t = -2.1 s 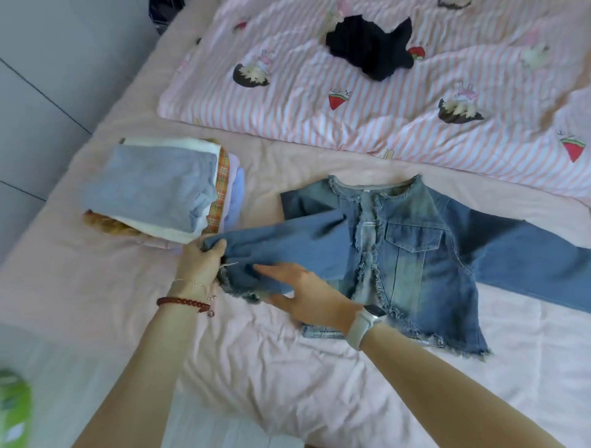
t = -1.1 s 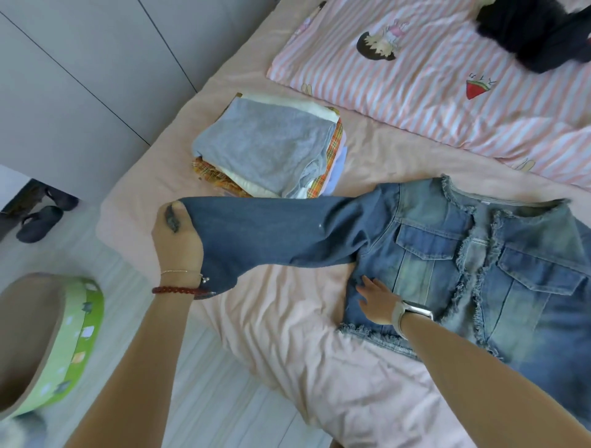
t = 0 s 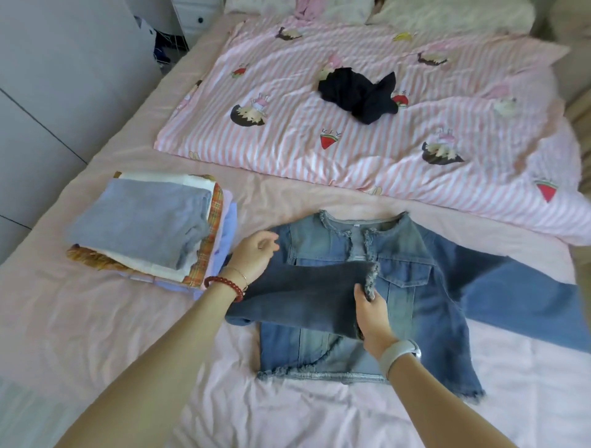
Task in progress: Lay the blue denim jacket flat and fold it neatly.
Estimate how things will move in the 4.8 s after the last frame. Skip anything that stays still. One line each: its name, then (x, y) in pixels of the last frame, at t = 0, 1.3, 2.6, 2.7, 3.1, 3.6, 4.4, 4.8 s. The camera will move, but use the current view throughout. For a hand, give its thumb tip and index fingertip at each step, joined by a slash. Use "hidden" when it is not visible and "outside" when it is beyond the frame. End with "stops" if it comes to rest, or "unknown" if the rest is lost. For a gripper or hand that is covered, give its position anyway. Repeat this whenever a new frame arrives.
blue denim jacket: (360, 296) (378, 295) (453, 312) (426, 300) (365, 297) (359, 295) (376, 286) (367, 294)
left hand: (269, 240)/(274, 235) (351, 272)/(343, 257) (397, 195)/(394, 208) (341, 198)/(342, 216) (294, 271)/(275, 281) (258, 275)/(251, 278) (327, 225)/(333, 231) (325, 305)/(319, 294)
right hand: (353, 282)/(346, 285) (420, 270)/(415, 260) (481, 255)/(472, 244) (403, 268)/(394, 259) (359, 299)/(354, 280) (404, 288)/(412, 267) (389, 278)/(385, 273) (362, 265)/(360, 270)

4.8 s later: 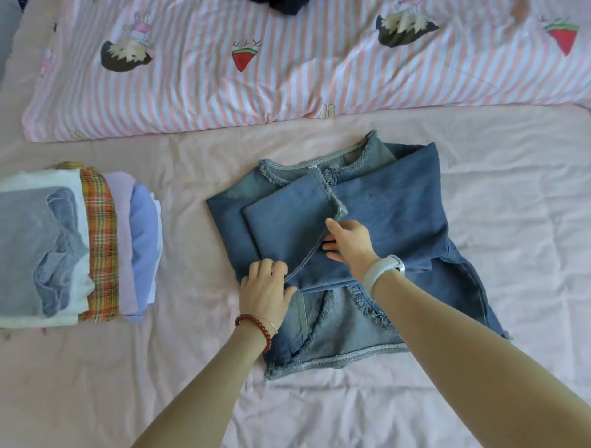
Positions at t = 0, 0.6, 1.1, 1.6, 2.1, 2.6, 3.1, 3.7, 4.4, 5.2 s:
blue denim jacket: (342, 254) (339, 254) (340, 257) (282, 275) (284, 277) (280, 278) (286, 277) (271, 277) (279, 305) (302, 344)
left hand: (293, 283)/(283, 270) (293, 280)/(287, 264) (332, 276)/(328, 253) (234, 261)/(248, 270) (222, 273)/(232, 278) (239, 264)/(202, 254) (303, 276)/(298, 244) (255, 196)/(222, 141) (259, 243)/(248, 223) (293, 365)/(294, 331)
right hand: (326, 220)/(327, 226) (395, 241)/(396, 242) (424, 235)/(416, 228) (275, 309)/(262, 291) (331, 317)/(310, 283) (305, 275)/(300, 247) (289, 187)/(298, 188) (280, 185)/(271, 182) (294, 210)/(298, 206) (361, 398)/(360, 386)

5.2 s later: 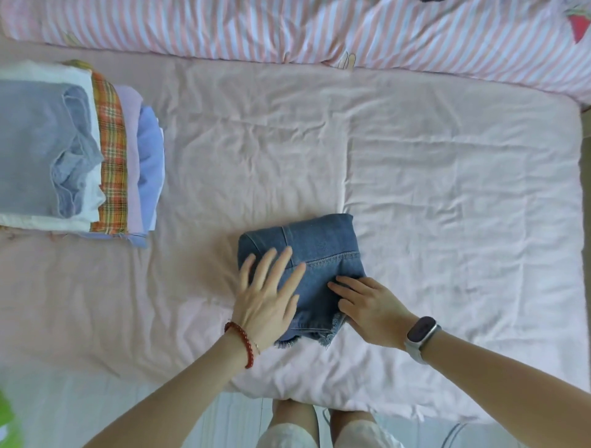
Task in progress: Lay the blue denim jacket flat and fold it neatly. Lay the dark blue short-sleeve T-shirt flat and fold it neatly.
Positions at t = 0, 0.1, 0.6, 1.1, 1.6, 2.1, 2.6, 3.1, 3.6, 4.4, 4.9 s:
blue denim jacket: (303, 275) (305, 276) (300, 281) (305, 282) (252, 256) outside (13, 138) (29, 150) (15, 142) stops
left hand: (293, 292)/(296, 264) (298, 290)/(288, 247) (299, 287)/(291, 253) (253, 265)/(251, 267) (160, 236)/(155, 224) outside outside outside (189, 69)/(180, 15) (291, 16)/outside (280, 10)/outside
right hand: (347, 325)/(348, 315) (339, 319)/(347, 312) (312, 266)/(305, 240) (336, 256)/(345, 245) (292, 232)/(302, 201) outside outside (9, 181)/(3, 133) (249, 99)/(256, 66) outside outside

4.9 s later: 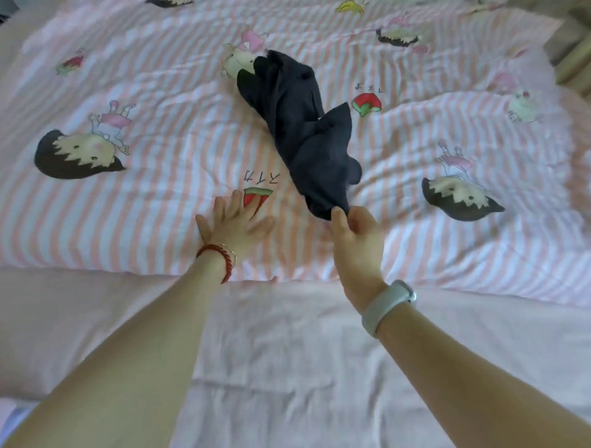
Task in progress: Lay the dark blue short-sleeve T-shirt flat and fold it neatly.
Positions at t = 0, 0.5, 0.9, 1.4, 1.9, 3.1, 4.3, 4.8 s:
dark blue short-sleeve T-shirt: (303, 134) (328, 360) outside outside outside hidden hidden outside
left hand: (269, 215)/(260, 192) (350, 428)/(304, 353) outside outside outside unknown
right hand: (338, 209)/(340, 230) outside outside outside outside unknown

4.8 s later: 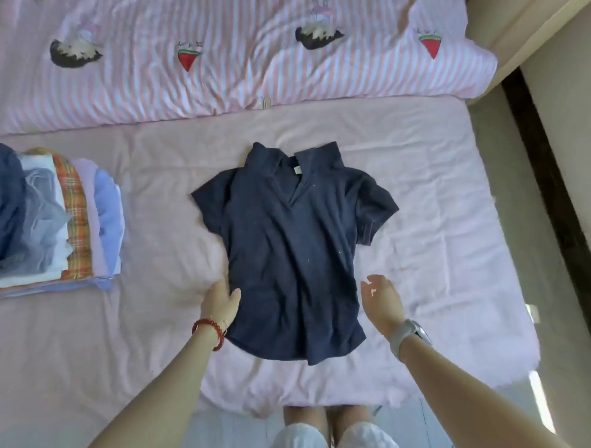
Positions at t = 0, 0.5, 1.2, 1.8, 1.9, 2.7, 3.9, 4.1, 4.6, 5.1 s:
dark blue short-sleeve T-shirt: (294, 254) (297, 259) (292, 265) (301, 257) (302, 257) (298, 266) (292, 266) (294, 267) (298, 263) (296, 261)
left hand: (234, 289)/(232, 293) (218, 316)/(217, 321) (347, 284)/(339, 249) (361, 297)/(357, 249) (362, 297)/(358, 250) (223, 255)/(223, 261) (252, 266)/(252, 247) (260, 263)/(259, 247) (261, 205)/(243, 162) (266, 201)/(246, 158)
right hand: (363, 283)/(366, 278) (378, 311)/(379, 309) (383, 214)/(388, 216) (380, 213)/(387, 229) (376, 221)/(384, 226) (320, 231)/(322, 211) (272, 214)/(282, 194) (286, 213)/(285, 196) (330, 201)/(341, 156) (329, 193)/(334, 192)

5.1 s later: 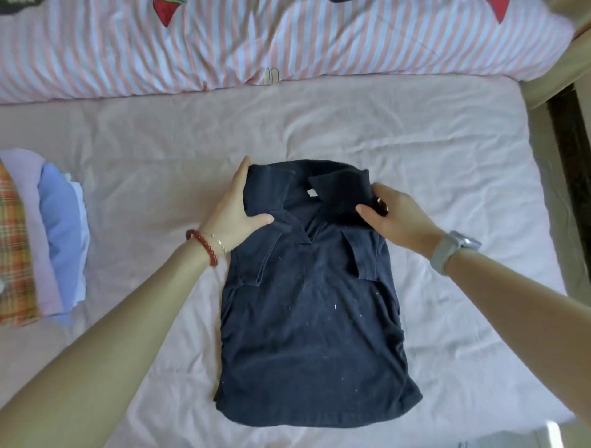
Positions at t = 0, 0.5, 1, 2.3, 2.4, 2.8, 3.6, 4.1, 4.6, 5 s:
dark blue short-sleeve T-shirt: (312, 296) (312, 347) (310, 351) (269, 366) (272, 361) (274, 363) (296, 344) (279, 367) hidden outside
left hand: (274, 213)/(247, 154) (230, 423)/(266, 370) (282, 354)/(281, 312) (239, 357)/(242, 351) (249, 357)/(235, 344) (237, 340)/(236, 335) (258, 362)/(249, 362) (204, 363)/(202, 374) unknown
right hand: (359, 205)/(367, 206) (406, 397)/(388, 381) (355, 354)/(350, 319) (281, 361)/(268, 331) (292, 341)/(278, 315) (261, 305)/(269, 299) (309, 295)/(316, 282) (331, 326)/(329, 312) outside outside

